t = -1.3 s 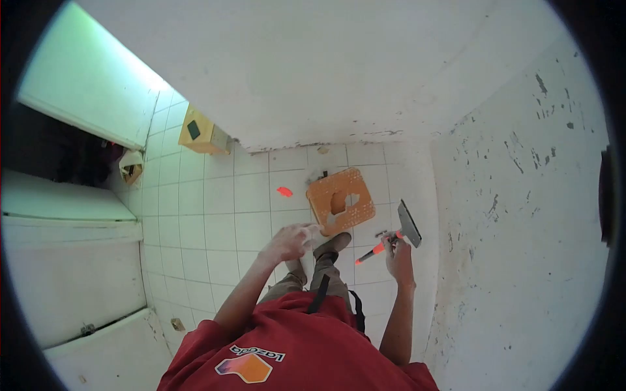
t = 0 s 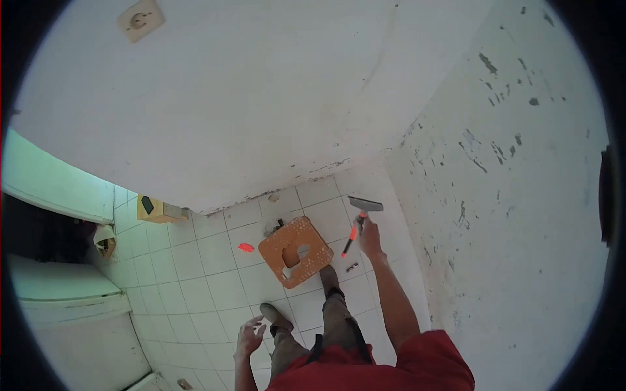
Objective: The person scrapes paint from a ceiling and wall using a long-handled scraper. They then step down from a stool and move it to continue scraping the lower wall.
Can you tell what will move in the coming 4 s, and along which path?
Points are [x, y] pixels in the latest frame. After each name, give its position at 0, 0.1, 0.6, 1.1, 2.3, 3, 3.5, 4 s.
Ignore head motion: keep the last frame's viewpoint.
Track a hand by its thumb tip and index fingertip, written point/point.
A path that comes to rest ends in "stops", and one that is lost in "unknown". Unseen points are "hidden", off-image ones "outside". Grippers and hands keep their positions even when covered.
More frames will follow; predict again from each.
long-handled scraper with orange and black handle: [355, 229] [349, 213] [328, 179] [320, 173] [318, 163] stops
left hand: [265, 326]/[262, 316] [277, 325]/[275, 317] [290, 334]/[285, 328] [290, 333]/[285, 329] [282, 338]/[278, 334] [238, 339]/[232, 331] [146, 345]/[158, 331] [127, 341]/[129, 341]
right hand: [355, 222]/[359, 219] [348, 204]/[352, 202] [325, 170]/[328, 170] [315, 161]/[317, 161] [316, 157]/[324, 148] [373, 304]/[379, 292] [144, 350]/[137, 341] [123, 296]/[126, 292]

